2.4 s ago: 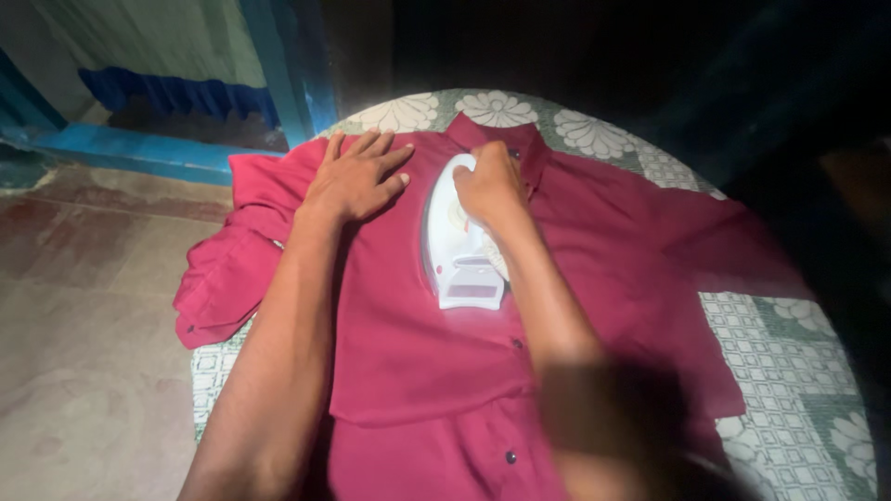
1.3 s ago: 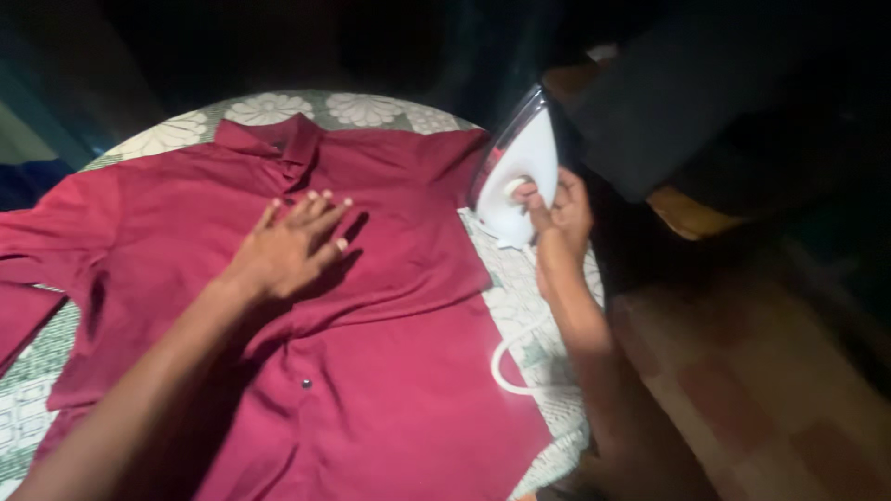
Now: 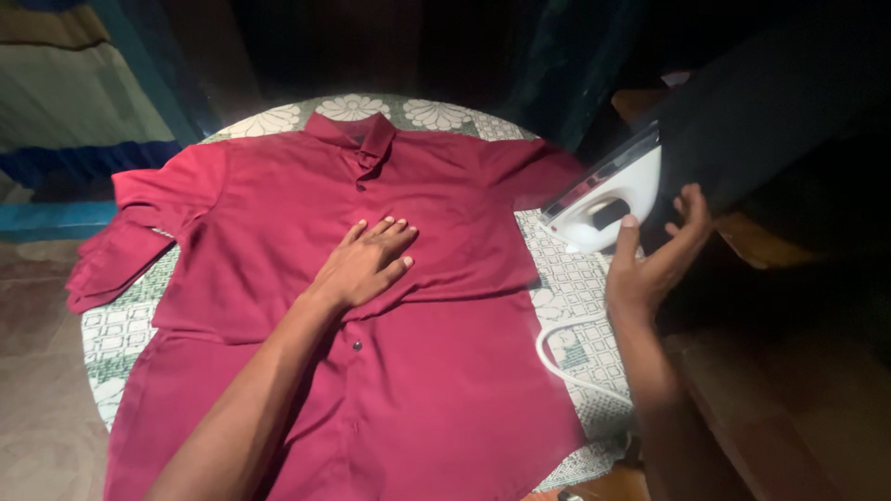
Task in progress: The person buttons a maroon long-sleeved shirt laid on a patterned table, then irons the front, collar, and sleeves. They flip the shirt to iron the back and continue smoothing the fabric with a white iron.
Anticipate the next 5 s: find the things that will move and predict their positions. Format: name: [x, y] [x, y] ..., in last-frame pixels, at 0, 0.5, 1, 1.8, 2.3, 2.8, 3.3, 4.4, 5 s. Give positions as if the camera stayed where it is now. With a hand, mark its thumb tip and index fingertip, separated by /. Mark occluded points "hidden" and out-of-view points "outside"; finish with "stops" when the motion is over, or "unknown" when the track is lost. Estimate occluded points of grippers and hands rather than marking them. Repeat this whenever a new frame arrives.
maroon long-sleeved shirt: [359, 320] [359, 320] [371, 298] [380, 347] [373, 348] [378, 335] [355, 134] [336, 47] [311, 105]
left hand: [405, 265]/[409, 229] [388, 251]/[380, 201] [213, 180]/[197, 161] [375, 265]/[416, 269] [428, 247]/[503, 209] [358, 178]/[378, 158] outside unknown
right hand: [625, 224]/[686, 188] [435, 277]/[439, 236] [434, 275]/[437, 238] [445, 261]/[448, 222] [396, 416]/[380, 395] [424, 348]/[405, 346] outside outside outside

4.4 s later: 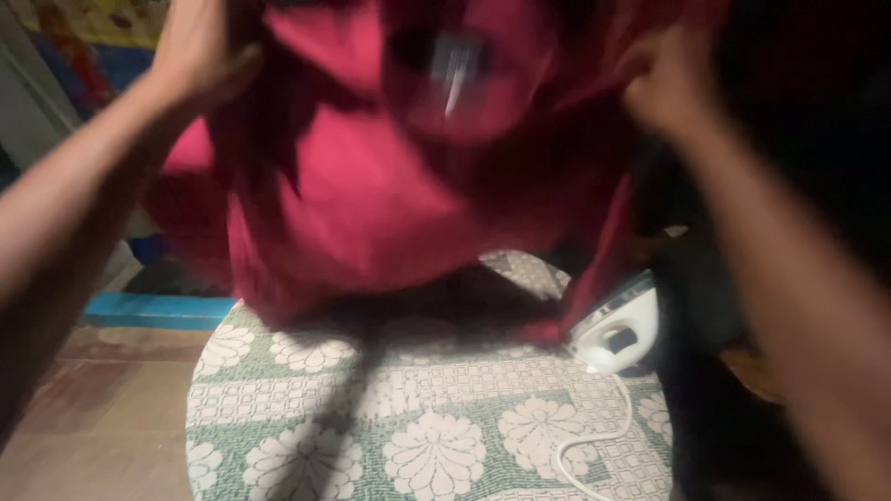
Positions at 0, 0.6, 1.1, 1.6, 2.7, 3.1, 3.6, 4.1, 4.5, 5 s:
maroon long-sleeved shirt: [418, 195] [411, 224] [435, 25] [438, 207] [421, 326] [407, 331] [396, 331] [404, 297] [394, 302] [393, 299]
white corded iron: [617, 328] [617, 328] [617, 328] [617, 328] [617, 328] [617, 328] [617, 328] [614, 272] [735, 284] [757, 301]
right hand: [635, 86]/[620, 76] [625, 82]/[621, 74] outside outside [500, 225]/[524, 224] [507, 229]/[509, 216] [576, 338]/[591, 345] [623, 284]/[628, 285] [747, 270]/[745, 276] [762, 286]/[773, 295]

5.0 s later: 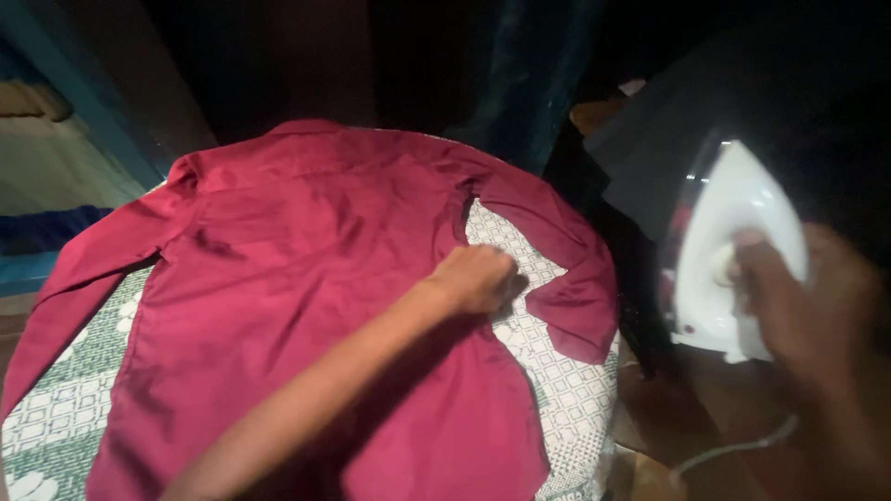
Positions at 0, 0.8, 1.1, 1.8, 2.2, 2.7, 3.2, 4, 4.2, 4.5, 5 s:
maroon long-sleeved shirt: [306, 299] [319, 310] [319, 310] [314, 332] [311, 324] [299, 313] [306, 296] [297, 267] stops
white corded iron: [731, 257] [598, 270] [507, 293] [393, 280] [370, 289] [380, 280] [372, 258] [372, 258] [372, 258] [370, 258] [398, 182]
left hand: [517, 288]/[506, 287] [512, 350]/[500, 292] [391, 396]/[403, 341] [166, 304]/[137, 291] [162, 240]/[138, 215] [171, 239]/[140, 224] [254, 269]/[230, 227] [243, 197]/[224, 168] [299, 215]/[291, 175] [339, 228]/[340, 192] [343, 233]/[342, 195]
right hand: [743, 249]/[752, 253] [600, 234]/[614, 255] [505, 246]/[519, 202] [390, 236]/[395, 219] [371, 249]/[370, 225] [383, 234]/[390, 210] [431, 203]/[430, 176] [398, 178]/[405, 151] [386, 184]/[397, 157] [377, 245]/[382, 194] [406, 164]/[403, 129]

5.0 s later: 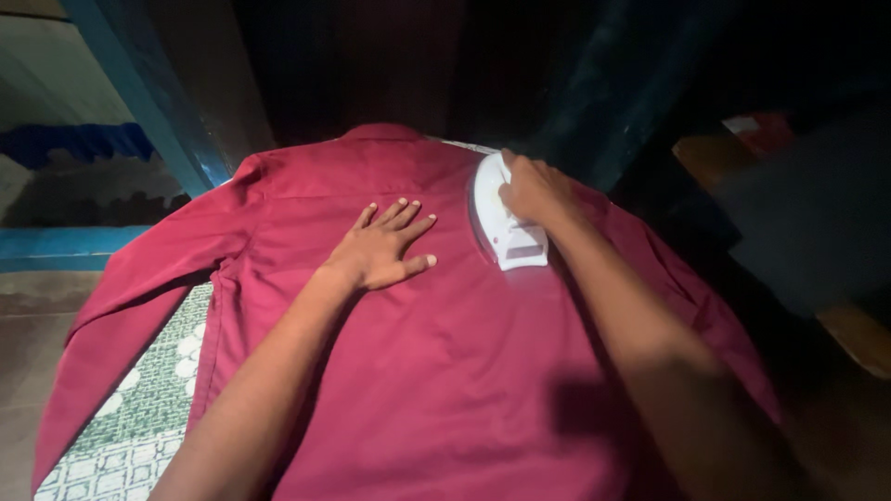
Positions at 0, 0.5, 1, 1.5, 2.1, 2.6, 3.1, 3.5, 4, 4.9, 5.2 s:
maroon long-sleeved shirt: [411, 334] [411, 334] [411, 334] [411, 334] [411, 334] [411, 334] [411, 334] [411, 334] [385, 303] [362, 316] [362, 312]
white corded iron: [504, 212] [499, 205] [487, 239] [464, 200] [457, 194] [456, 204] [447, 207] [413, 211] [375, 188] [374, 200] [361, 197]
left hand: [432, 262]/[430, 215] [433, 262]/[431, 214] [405, 234]/[397, 189] [397, 227]/[388, 187] [401, 229]/[392, 189] [401, 228]/[389, 187] [396, 230]/[370, 189] [338, 197]/[339, 176] [307, 208]/[302, 176] [271, 185]/[280, 168] [245, 172]/[241, 171]
right hand: [508, 189]/[508, 147] [504, 181]/[501, 143] [495, 213]/[485, 169] [465, 170]/[460, 144] [461, 157]/[461, 134] [462, 169]/[459, 142] [450, 172]/[446, 147] [414, 171]/[411, 147] [367, 148]/[368, 133] [363, 159]/[372, 143] [350, 160]/[343, 135]

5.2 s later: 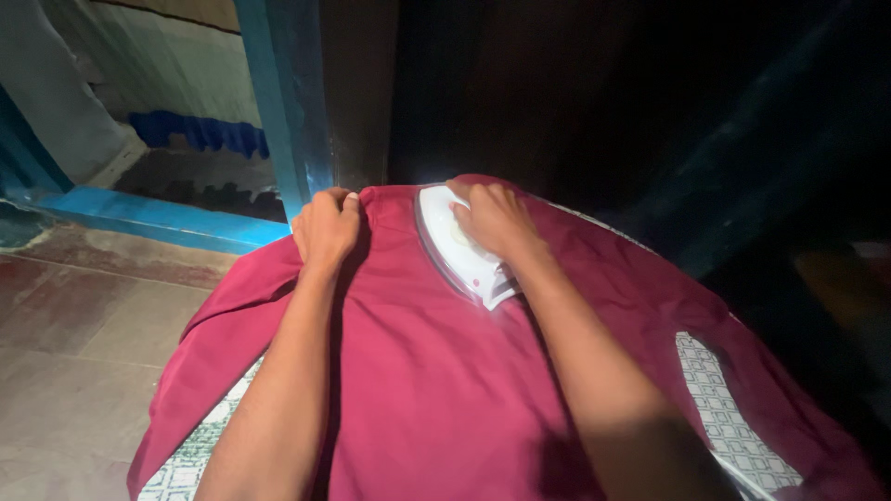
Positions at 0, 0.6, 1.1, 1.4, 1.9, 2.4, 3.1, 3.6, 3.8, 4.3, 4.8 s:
maroon long-sleeved shirt: [452, 369] [443, 373] [443, 375] [439, 374] [448, 391] [445, 397] [441, 412] [439, 410] [438, 409] [437, 406] [479, 411]
white corded iron: [462, 246] [433, 238] [434, 268] [422, 245] [436, 297] [431, 283] [425, 319] [412, 324] [404, 327] [405, 332] [489, 303]
left hand: [352, 196]/[347, 194] [351, 207]/[355, 196] [344, 214]/[355, 197] [341, 216]/[355, 197] [343, 214]/[354, 193] [341, 236]/[321, 217] [336, 230]/[327, 214] [333, 225]/[314, 224] [331, 221]/[311, 224] [329, 216]/[313, 221] [381, 230]/[384, 200]
right hand: [455, 206]/[452, 180] [428, 195]/[426, 173] [425, 221]/[424, 196] [412, 199]/[412, 174] [421, 259]/[410, 226] [426, 244]/[416, 213] [422, 292]/[406, 265] [407, 295]/[395, 271] [404, 300]/[388, 276] [408, 304]/[388, 282] [473, 250]/[496, 238]

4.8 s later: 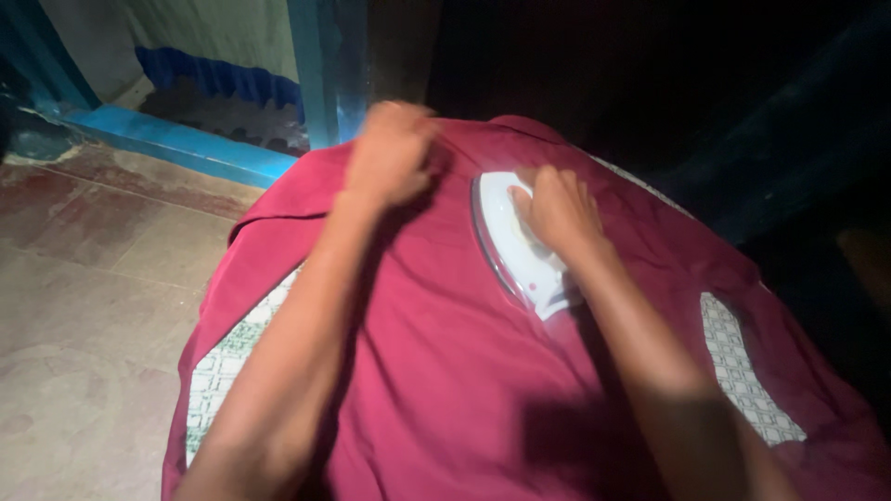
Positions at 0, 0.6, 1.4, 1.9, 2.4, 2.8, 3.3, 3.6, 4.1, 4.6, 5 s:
white corded iron: [519, 244] [628, 307] [625, 274] [632, 303] [620, 310] [606, 267] [631, 372] [667, 343] [674, 375] [653, 385] [630, 289]
left hand: [419, 160]/[425, 129] [455, 193]/[452, 157] [540, 260]/[534, 215] [541, 261]/[535, 215] [538, 259]/[533, 217] [532, 255]/[532, 217] [558, 269]/[561, 225] [581, 296]/[585, 252] [580, 295]/[584, 250] [560, 279]/[558, 236] [556, 273]/[553, 230]
right hand: [511, 187]/[534, 180] [626, 252]/[652, 254] [652, 219]/[655, 218] [625, 247]/[645, 243] [615, 249]/[633, 262] [602, 218]/[616, 212] [640, 315]/[655, 336] [680, 288]/[694, 292] [693, 319]/[706, 327] [663, 325]/[678, 325] [632, 235]/[656, 227]

